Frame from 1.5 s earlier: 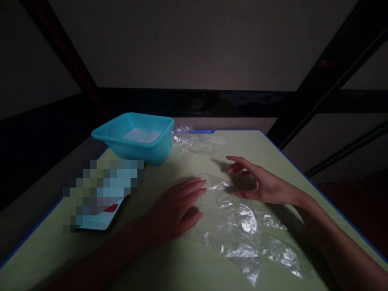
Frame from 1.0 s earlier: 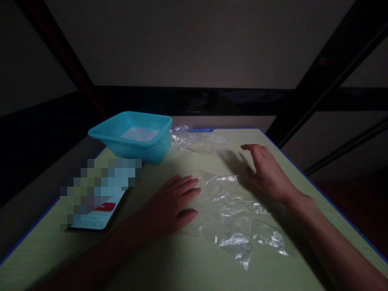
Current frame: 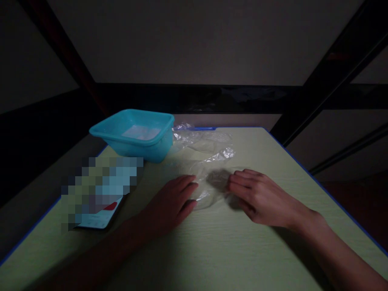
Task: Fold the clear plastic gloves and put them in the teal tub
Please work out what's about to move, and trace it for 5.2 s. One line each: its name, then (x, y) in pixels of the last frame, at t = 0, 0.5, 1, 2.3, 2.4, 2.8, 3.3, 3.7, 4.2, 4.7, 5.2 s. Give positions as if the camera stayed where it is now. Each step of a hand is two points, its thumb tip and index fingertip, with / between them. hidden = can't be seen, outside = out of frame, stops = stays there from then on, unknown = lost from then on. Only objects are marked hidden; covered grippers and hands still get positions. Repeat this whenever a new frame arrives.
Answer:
clear plastic glove: (203, 181) (203, 182) (204, 184) (217, 222) (218, 221) (216, 225) (211, 223) (210, 225) (215, 206) (212, 208) (214, 213)
left hand: (193, 201)/(199, 188) (198, 210)/(207, 210) (200, 219)/(212, 214) (227, 287)/(237, 245) outside/(242, 257) (192, 198)/(200, 199) (192, 196)/(199, 200) (196, 219)/(201, 203) (195, 229)/(204, 203) (194, 208)/(206, 207) (193, 208)/(206, 208)
right hand: (237, 198)/(230, 201) (225, 188)/(225, 194) (225, 180)/(221, 181) (226, 179)/(215, 176) (226, 183)/(211, 178) (225, 191)/(214, 193) (244, 289)/outside (245, 268)/(246, 280) (251, 221)/(255, 224) (255, 267)/(237, 215) (248, 219)/(228, 212)

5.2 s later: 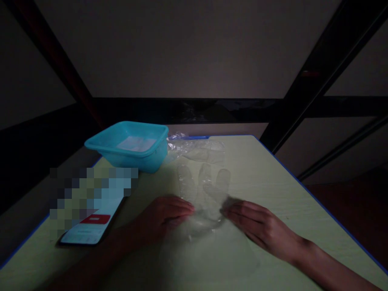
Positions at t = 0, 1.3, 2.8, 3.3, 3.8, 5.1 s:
clear plastic glove: (206, 221) (206, 222) (206, 197) (205, 193) (207, 191) (207, 187)
left hand: (186, 217)/(198, 217) (191, 229)/(203, 223) (182, 199)/(184, 185) (183, 192)/(181, 175) (186, 193)/(176, 175) (203, 234)/(207, 197)
right hand: (238, 225)/(220, 219) (237, 226)/(223, 220) (231, 200)/(229, 192) (229, 195)/(231, 180) (231, 194)/(235, 177) (216, 239)/(210, 195)

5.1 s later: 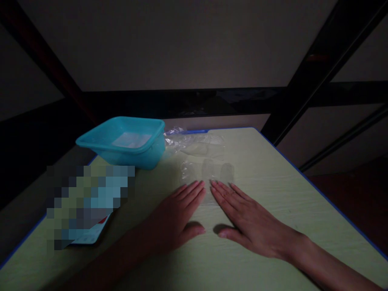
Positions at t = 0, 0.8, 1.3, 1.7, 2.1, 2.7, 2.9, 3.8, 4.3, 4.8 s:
clear plastic glove: (207, 183) (208, 182) (210, 182) (220, 198) (209, 216) (203, 251) (204, 250) (202, 247) (202, 250) (196, 246)
left hand: (204, 230)/(207, 192) (202, 230)/(207, 193) (199, 218)/(205, 189) (190, 201)/(194, 203) (183, 184)/(180, 189) (194, 211)/(190, 219) (195, 206)/(192, 212) (191, 206)/(193, 196) (199, 202)/(197, 205) (200, 202)/(199, 205)
right hand: (217, 235)/(210, 190) (236, 205)/(223, 200) (239, 199)/(228, 198) (250, 193)/(244, 197) (233, 181)/(231, 184) (217, 232)/(221, 225) (212, 220)/(224, 214) (225, 217)/(215, 229) (221, 225)/(211, 231) (217, 233)/(216, 234)

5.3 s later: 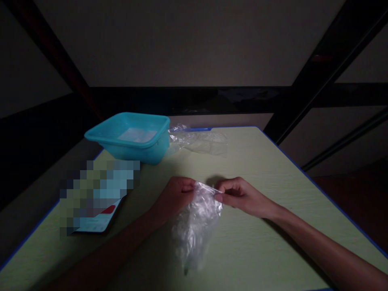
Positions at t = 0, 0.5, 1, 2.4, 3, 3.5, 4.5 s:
clear plastic glove: (198, 220) (198, 219) (198, 219) (224, 237) (228, 237) (216, 223) (208, 205)
left hand: (202, 195)/(204, 197) (200, 187)/(201, 195) (205, 187)/(201, 194) (205, 208)/(207, 178) (203, 219)/(211, 216) (195, 211)/(201, 196) (189, 199)/(191, 184)
right hand: (213, 199)/(224, 206) (215, 197)/(227, 206) (218, 198)/(226, 206) (207, 203)/(201, 180) (208, 206)/(199, 180) (216, 204)/(205, 174) (236, 197)/(221, 167)

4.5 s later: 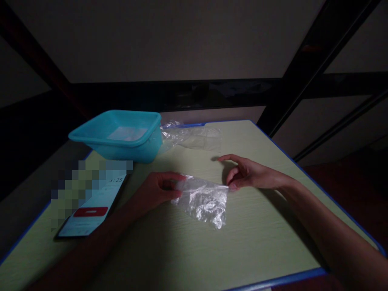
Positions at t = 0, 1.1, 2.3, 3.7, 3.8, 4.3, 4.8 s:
clear plastic glove: (203, 200) (199, 189) (206, 193) (201, 194) (200, 193) (200, 194) (203, 215)
left hand: (184, 195)/(186, 181) (185, 199)/(193, 178) (193, 208)/(194, 183) (179, 187)/(181, 170) (180, 185)/(181, 170) (181, 186)/(181, 169) (193, 193)/(187, 167)
right hand: (230, 190)/(215, 162) (190, 214)/(189, 180) (218, 213)/(215, 181) (203, 184)/(200, 177) (201, 182)/(197, 173) (204, 181)/(198, 170) (206, 206)/(207, 209)

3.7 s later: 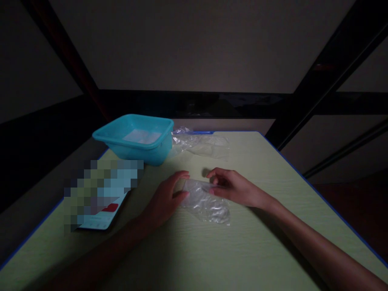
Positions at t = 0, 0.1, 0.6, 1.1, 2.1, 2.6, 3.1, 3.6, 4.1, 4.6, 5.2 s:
clear plastic glove: (206, 201) (206, 200) (206, 201) (209, 222) (201, 187) (204, 198) (206, 195) (204, 190) (203, 188) stops
left hand: (185, 192)/(189, 176) (186, 190)/(188, 175) (188, 191)/(188, 175) (201, 199)/(196, 173) (196, 187)/(194, 191) (191, 188)/(195, 188) (190, 189)/(197, 190) (198, 198)/(199, 187) (197, 196)/(198, 177) (197, 196)/(193, 167) (194, 188)/(189, 167)
right hand: (209, 191)/(207, 184) (208, 190)/(204, 180) (211, 188)/(206, 177) (213, 214)/(213, 217) (209, 185)/(208, 183) (213, 189)/(211, 186) (214, 186)/(212, 182) (210, 195)/(206, 183) (214, 200)/(203, 173) (214, 200)/(205, 164) (211, 190)/(207, 182)

